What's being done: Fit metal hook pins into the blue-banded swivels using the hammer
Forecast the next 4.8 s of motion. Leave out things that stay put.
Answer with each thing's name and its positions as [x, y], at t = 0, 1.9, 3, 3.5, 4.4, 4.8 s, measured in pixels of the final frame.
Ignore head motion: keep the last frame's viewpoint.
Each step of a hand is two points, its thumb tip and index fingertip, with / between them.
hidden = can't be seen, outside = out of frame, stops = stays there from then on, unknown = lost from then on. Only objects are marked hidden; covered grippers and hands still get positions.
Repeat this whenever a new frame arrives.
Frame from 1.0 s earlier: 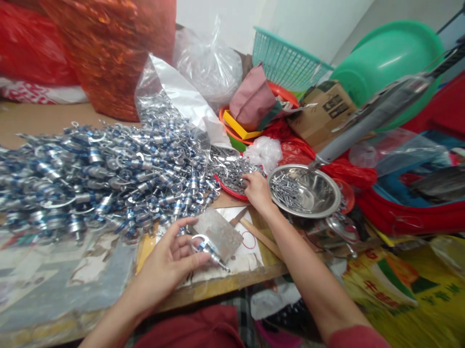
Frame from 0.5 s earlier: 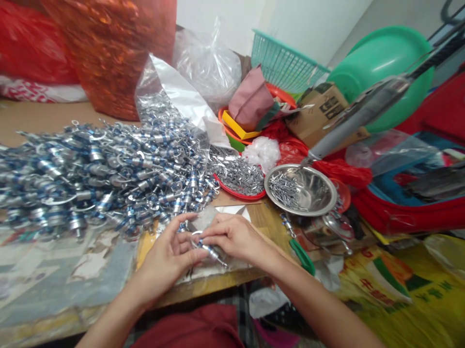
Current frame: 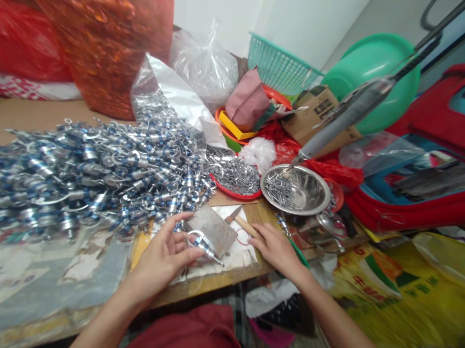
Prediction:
wooden-handled hammer: [251, 229] [269, 244] stops
blue-banded swivel hook: [205, 247] [178, 238] hidden hidden hidden hidden
blue-banded swivel hook: hidden hidden [205, 231] [205, 235] [208, 243] [208, 249]
right hand: [252, 236]/[251, 226] [243, 195]/[240, 188] [216, 230]/[211, 227] [222, 240]/[208, 242] [227, 257]/[210, 253] [225, 262]/[209, 262]

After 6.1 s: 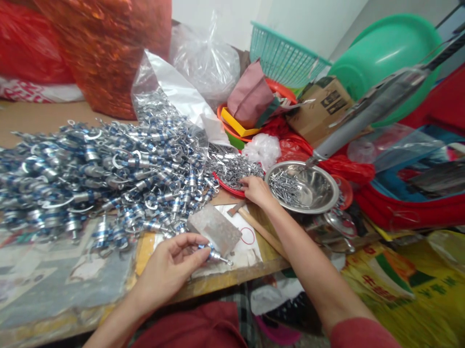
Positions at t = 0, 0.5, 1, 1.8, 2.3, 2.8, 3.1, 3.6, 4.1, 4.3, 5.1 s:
wooden-handled hammer: [266, 235] [266, 235] [266, 235] [255, 223] [247, 240] [255, 240] [250, 218] [276, 242] stops
blue-banded swivel hook: [211, 253] [208, 251] [208, 249] [210, 251] [210, 250] [211, 250] [209, 250] [211, 244] [207, 237] [209, 239] [212, 247]
left hand: [211, 247]/[209, 245] [207, 245]/[189, 235] [207, 243]/[186, 230] [207, 243]/[186, 229] [206, 243]/[184, 229] [206, 243]/[184, 227] [208, 243]/[198, 231] [208, 241]/[207, 244] [209, 243]/[204, 220] [211, 244]/[213, 229] [207, 240]/[208, 243]
right hand: [244, 188]/[239, 182] [244, 183]/[240, 181] [210, 239]/[206, 244] [259, 232]/[257, 228] [267, 249]/[249, 232] [270, 256]/[253, 239] [255, 232]/[249, 216] [236, 185]/[233, 186] [215, 231]/[212, 231] [211, 242]/[209, 243] [221, 250]/[211, 246]

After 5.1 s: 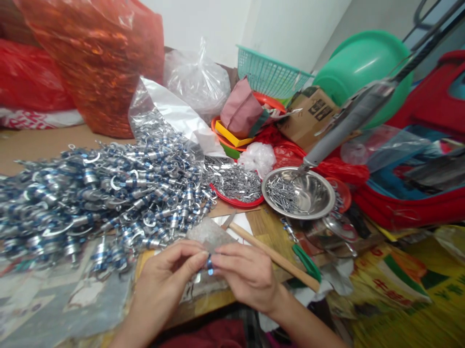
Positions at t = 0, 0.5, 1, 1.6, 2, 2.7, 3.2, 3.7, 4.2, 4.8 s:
wooden-handled hammer: [272, 254] [272, 254] [272, 254] [272, 254] [272, 254] [272, 254] [272, 254] [272, 254] [272, 254] [246, 250]
small metal pin: hidden hidden [232, 196] [203, 257] [217, 240] [204, 255] [214, 256] [205, 254] hidden hidden
left hand: [205, 256]/[206, 259] [209, 259]/[197, 233] [207, 262]/[194, 230] stops
right hand: [219, 266]/[209, 263] [239, 197]/[235, 192] [233, 201]/[228, 196] [210, 260]/[202, 262] [218, 247]/[209, 246] [208, 254]/[202, 260] [222, 258]/[215, 261] [211, 259]/[205, 252] [231, 235]/[230, 226] [265, 267]/[244, 249]

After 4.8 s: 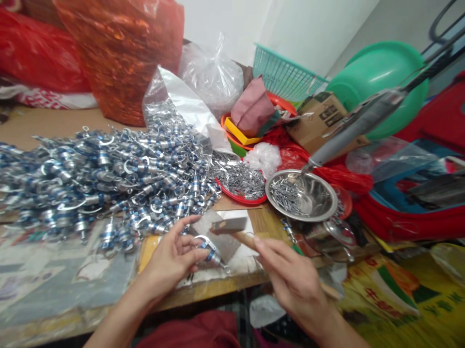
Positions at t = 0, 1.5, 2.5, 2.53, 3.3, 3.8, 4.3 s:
wooden-handled hammer: [251, 242] [277, 254] stops
left hand: [213, 248]/[200, 220] [213, 247]/[217, 249] [209, 244]/[214, 245] [210, 244]/[213, 246] [211, 251]/[206, 234] [214, 250]/[202, 226] [213, 250]/[198, 225]
right hand: [267, 260]/[250, 240] [245, 188]/[246, 189] [220, 258]/[220, 238] [220, 259]/[219, 244] [214, 260]/[211, 252] [245, 190]/[240, 188] [245, 191]/[241, 190]

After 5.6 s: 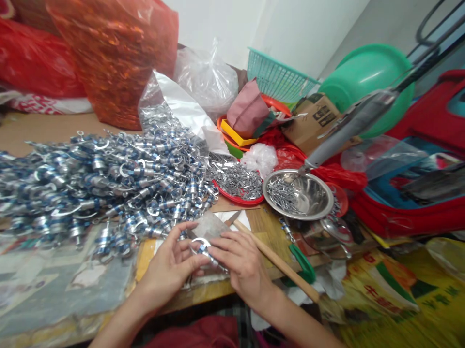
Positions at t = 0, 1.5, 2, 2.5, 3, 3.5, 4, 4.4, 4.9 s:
wooden-handled hammer: [273, 255] [250, 228] [276, 249] stops
blue-banded swivel hook: [209, 254] [177, 245] [177, 245] [177, 245] hidden hidden hidden hidden hidden
blue-banded swivel hook: hidden hidden [95, 248] [150, 227] [209, 242] [200, 242] [208, 248] [210, 248] [211, 253]
right hand: [225, 255]/[205, 251] [252, 233]/[250, 222] [223, 181]/[225, 172] [241, 182]/[240, 180] [234, 193]/[230, 194] [208, 239]/[203, 246] [224, 263]/[209, 258] [228, 256]/[207, 255] [219, 248]/[216, 245]

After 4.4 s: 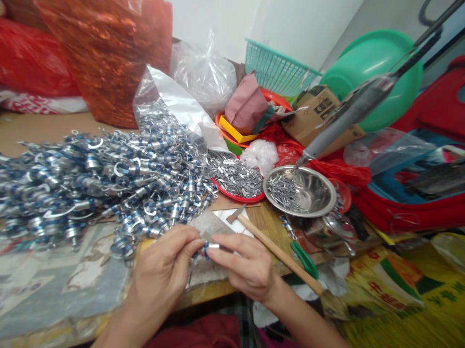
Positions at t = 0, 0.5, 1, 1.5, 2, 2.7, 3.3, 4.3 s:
wooden-handled hammer: [276, 250] [276, 250] [276, 250] [276, 250] [276, 250] [276, 250] [276, 250] [253, 233]
blue-banded swivel hook: [206, 248] [208, 253] [211, 259] stops
left hand: [199, 241]/[205, 245] [207, 251]/[196, 224] [210, 250]/[195, 221] [206, 252]/[188, 218] [206, 251]/[189, 219] [207, 252]/[192, 222] stops
right hand: [226, 256]/[203, 256] [216, 248]/[213, 244] [242, 193]/[238, 190] [222, 235]/[210, 239] [220, 260]/[205, 248] [221, 237]/[220, 223] [218, 252]/[206, 252] [252, 239]/[249, 229]

